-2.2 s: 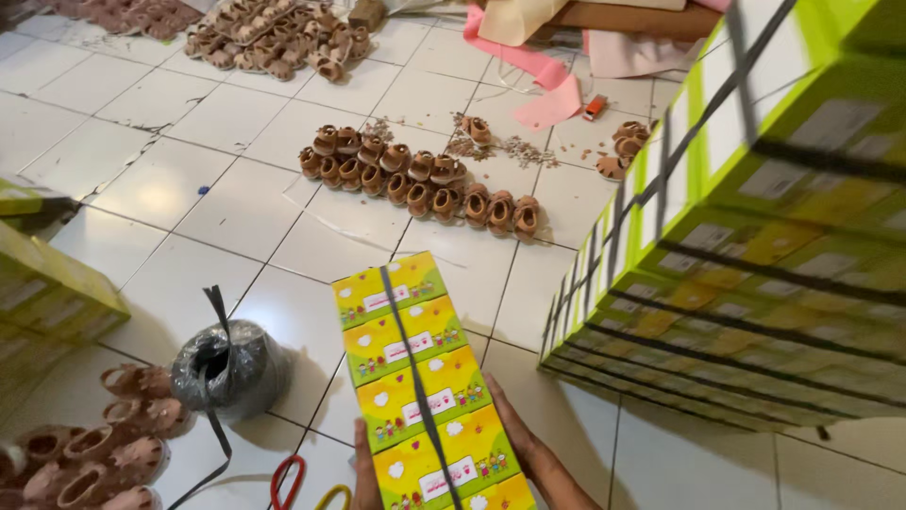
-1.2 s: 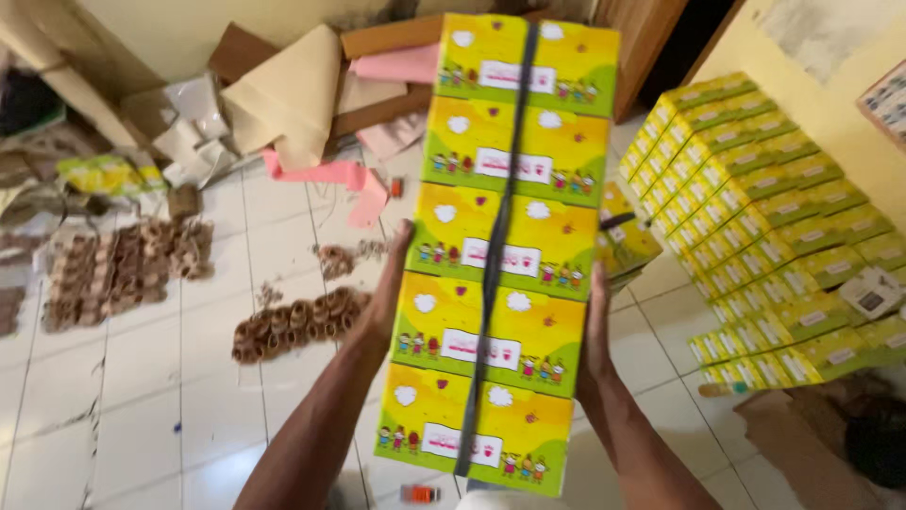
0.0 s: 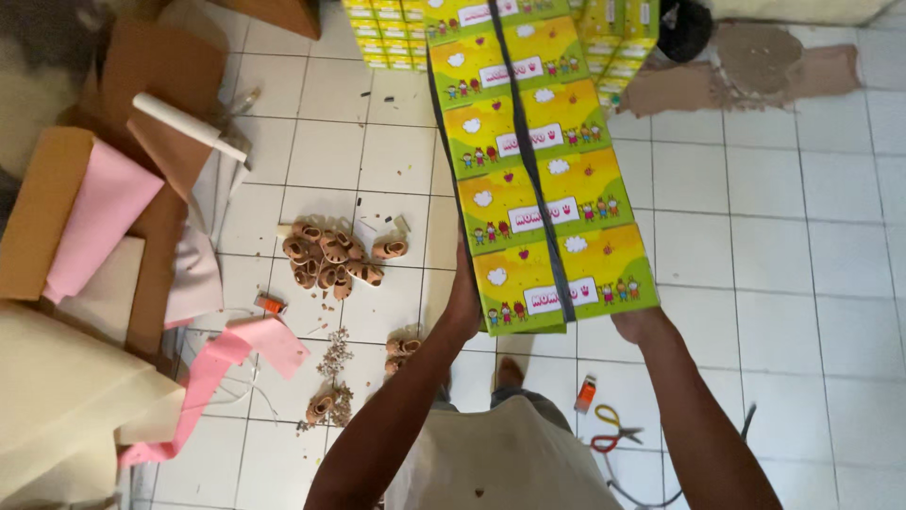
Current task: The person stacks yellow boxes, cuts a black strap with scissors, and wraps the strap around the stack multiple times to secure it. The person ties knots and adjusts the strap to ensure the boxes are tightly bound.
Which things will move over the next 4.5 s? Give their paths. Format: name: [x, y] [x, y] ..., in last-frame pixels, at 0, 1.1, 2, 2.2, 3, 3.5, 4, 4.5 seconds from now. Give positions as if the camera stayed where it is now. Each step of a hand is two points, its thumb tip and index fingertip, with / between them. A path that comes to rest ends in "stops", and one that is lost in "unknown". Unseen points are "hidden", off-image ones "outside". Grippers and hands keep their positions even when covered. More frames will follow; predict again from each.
strapped bundle of five yellow boxes: [524, 142] [521, 152] [459, 109] [457, 123] [542, 194] [578, 236] [524, 267] [550, 274]
left hand: [458, 239]/[485, 222] [438, 227]/[456, 217] [420, 288]/[433, 281] [421, 310]/[432, 296] [485, 119]/[501, 59] [455, 135]/[481, 90] [434, 136]/[450, 129] [438, 129]/[454, 125]
right hand: [616, 263]/[601, 255] [587, 318]/[581, 301] [549, 312]/[520, 292] [551, 309]/[529, 295] [451, 342]/[535, 347] [466, 347]/[487, 353] [433, 367]/[446, 374] [444, 365]/[453, 375]

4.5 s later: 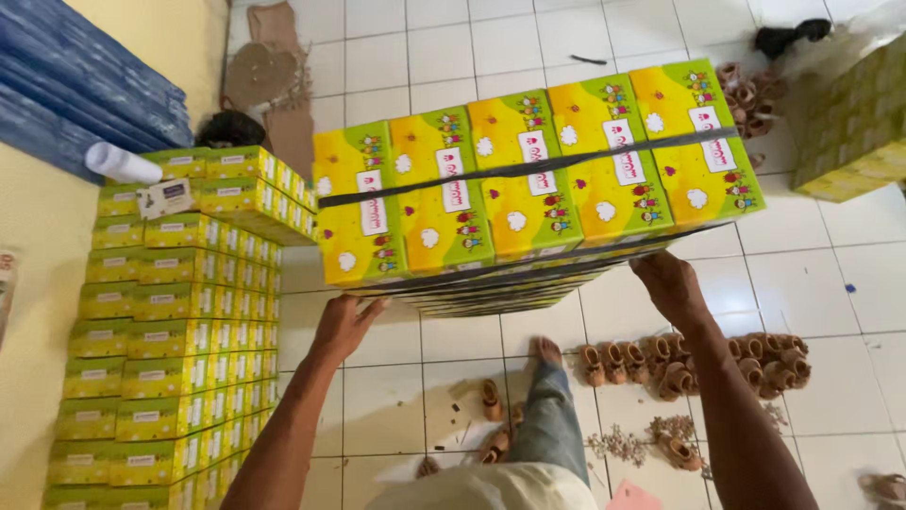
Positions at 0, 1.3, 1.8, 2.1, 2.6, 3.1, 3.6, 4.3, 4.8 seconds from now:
strapped bundle of five yellow boxes: [527, 173] [504, 150] [507, 146] [521, 146] [511, 154] [520, 161] stops
left hand: [386, 304]/[376, 291] [367, 259]/[352, 252] [371, 266]/[356, 243] [376, 270]/[356, 237] [297, 249]/[293, 201] [319, 211]/[271, 156] [297, 226]/[252, 179] [508, 294]/[511, 228] [840, 364]/[850, 314]
right hand: [637, 261]/[642, 253] [676, 218]/[664, 208] [654, 259]/[671, 209] [650, 261]/[668, 210] [676, 250]/[701, 197] [749, 190]/[775, 141] [763, 174]/[786, 125] [884, 321]/[882, 284] outside

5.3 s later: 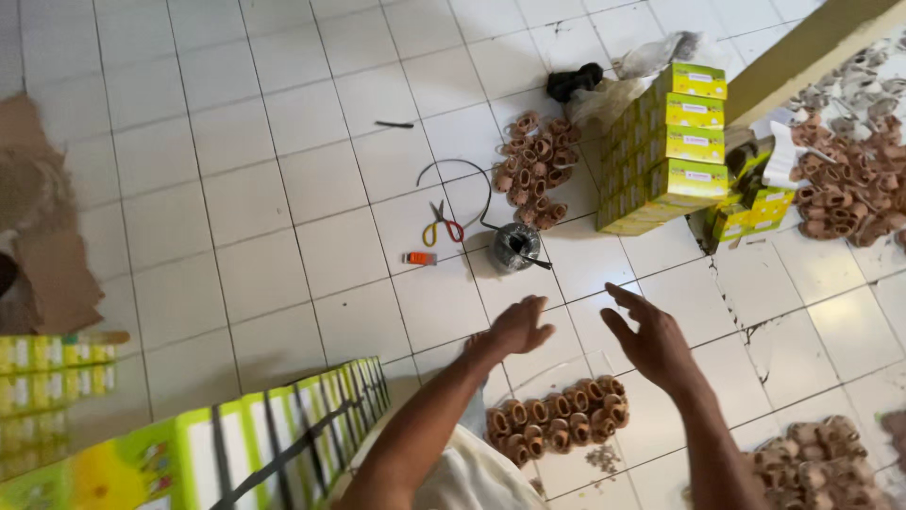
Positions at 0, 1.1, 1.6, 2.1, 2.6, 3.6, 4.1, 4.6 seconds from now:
scissors with red and yellow handles: [440, 222] [440, 222] [434, 212] [452, 220] [382, 166] [384, 231] [352, 319] [376, 360]
long black strap: [481, 173] [468, 179] [461, 270] [446, 247] [398, 224] [375, 267] [365, 307] [392, 332]
left hand: [565, 327]/[555, 288] [491, 248]/[480, 232] [459, 297]/[459, 304] [441, 259]/[442, 264] [424, 272]/[374, 277] [365, 308]/[355, 307] [319, 363]/[322, 361] [370, 373]/[356, 358]
right hand: [606, 316]/[612, 288] [486, 242]/[485, 250] [424, 232]/[440, 220] [461, 233]/[461, 242] [414, 185]/[399, 186] [423, 247]/[402, 244] [389, 344]/[386, 319] [400, 390]/[407, 361]

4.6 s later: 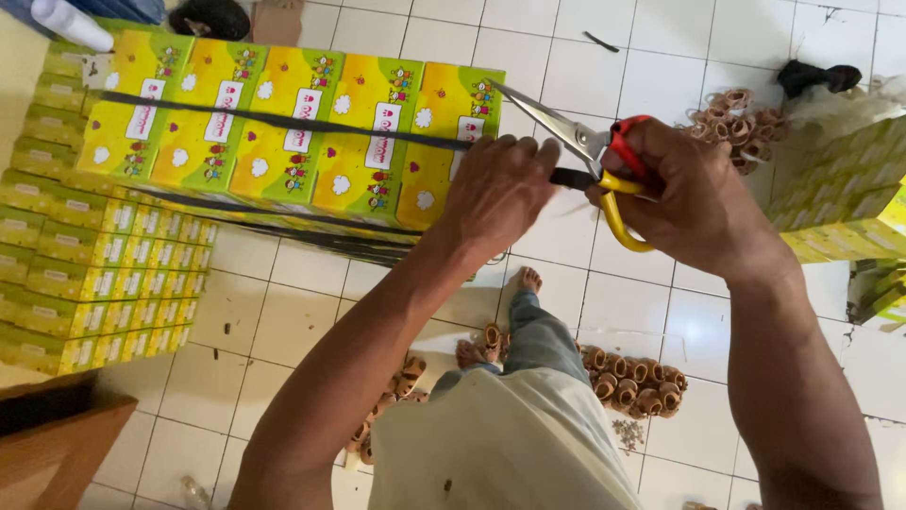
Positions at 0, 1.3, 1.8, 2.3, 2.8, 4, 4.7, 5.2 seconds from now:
scissors with red and yellow handles: [597, 156] [565, 170] [474, 20] outside outside outside [612, 49] [884, 111]
long black strap: [569, 178] [549, 185] [487, 74] [491, 11] [318, 20] [349, 45] [545, 159] outside
left hand: [551, 188]/[545, 172] [541, 181]/[539, 173] [493, 84]/[487, 85] [479, 27]/[476, 30] [215, 25]/[219, 37] [150, 81]/[161, 77] outside outside
right hand: [596, 196]/[618, 173] [580, 199]/[591, 168] [499, 72]/[516, 30] [520, 8]/outside [408, 31]/[419, 5] [489, 32]/[497, 13] [532, 107]/[562, 67] [788, 162]/[791, 146]

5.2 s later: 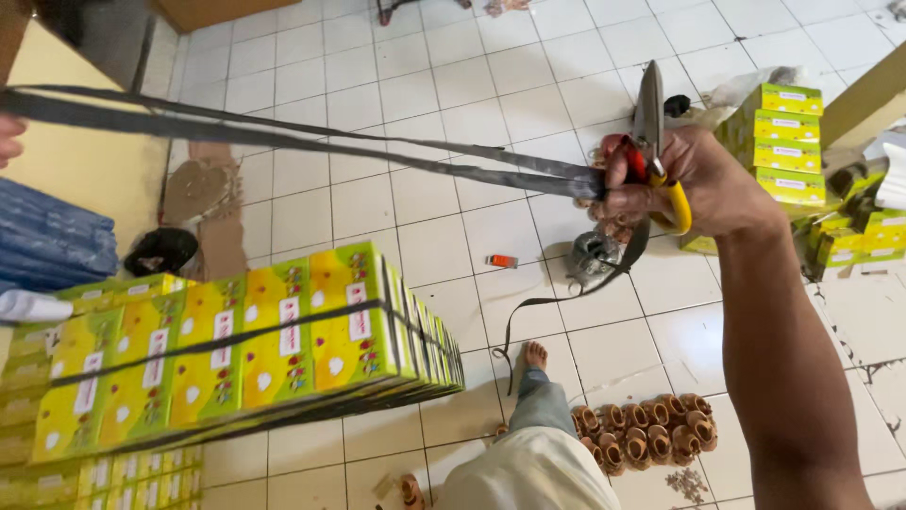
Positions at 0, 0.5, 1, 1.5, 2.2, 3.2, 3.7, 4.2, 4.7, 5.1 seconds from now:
scissors with red and yellow handles: [651, 159] [682, 152] [626, 190] [704, 212] [608, 192] [560, 216] [571, 307] [561, 279] [618, 333] [728, 295]
long black strap: [354, 149] [437, 140] [556, 185] [453, 137] [531, 179] [519, 223] [508, 189] [480, 203] [504, 208] [565, 250]
left hand: [74, 75]/[87, 80] [251, 14]/outside [515, 178]/[495, 193] [328, 59]/[315, 38] [495, 160]/[479, 173] [524, 224]/[516, 222] [476, 150]/[460, 173] [430, 171]/[414, 195] [479, 179]/[455, 190] [564, 212]/[552, 219]
right hand: [620, 209]/[616, 197] [650, 189]/[646, 171] [597, 221]/[602, 204] [661, 233]/[662, 221] [576, 220]/[576, 205] [543, 230]/[544, 224] [587, 296]/[544, 334] [579, 263]/[533, 298] [607, 324]/[604, 360] [711, 298]/[718, 325]

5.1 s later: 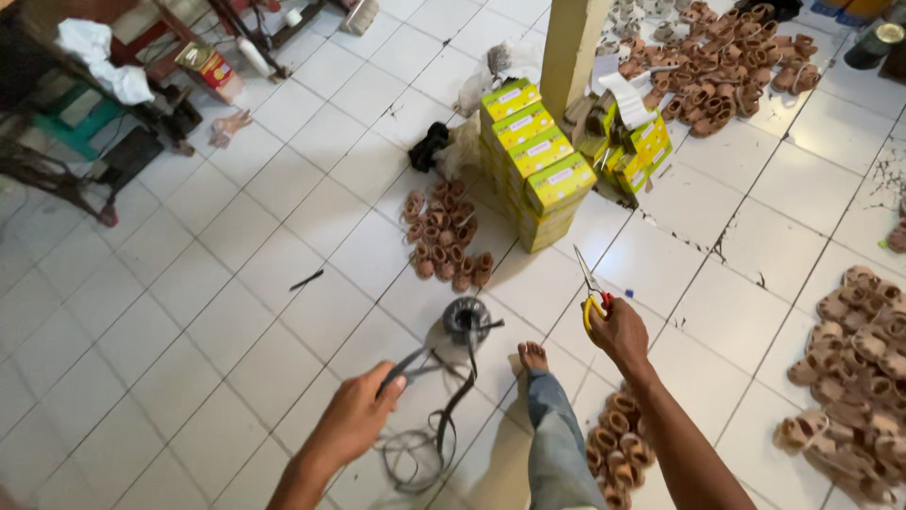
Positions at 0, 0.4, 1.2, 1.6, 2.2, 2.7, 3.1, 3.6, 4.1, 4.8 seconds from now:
scissors with red and yellow handles: [592, 290] [556, 203] hidden hidden hidden hidden hidden hidden hidden hidden
long black strap: [432, 411] [462, 297] [440, 283] [335, 384] [251, 409] [293, 501] outside outside [332, 406] [231, 310]
left hand: [403, 377]/[400, 385] [451, 296]/[446, 305] [412, 258]/[418, 261] [311, 418]/[323, 401] [256, 468]/[231, 470] outside outside outside outside [422, 443]/[422, 441]
right hand: [582, 304]/[604, 319] [551, 209]/[566, 197] [423, 256]/[408, 265] [326, 358]/[319, 363] [299, 423]/[298, 436] [299, 468]/[301, 473] [305, 485]/[308, 489] [302, 492]/[302, 495] [310, 409]/[306, 403] [144, 406]/[171, 389]

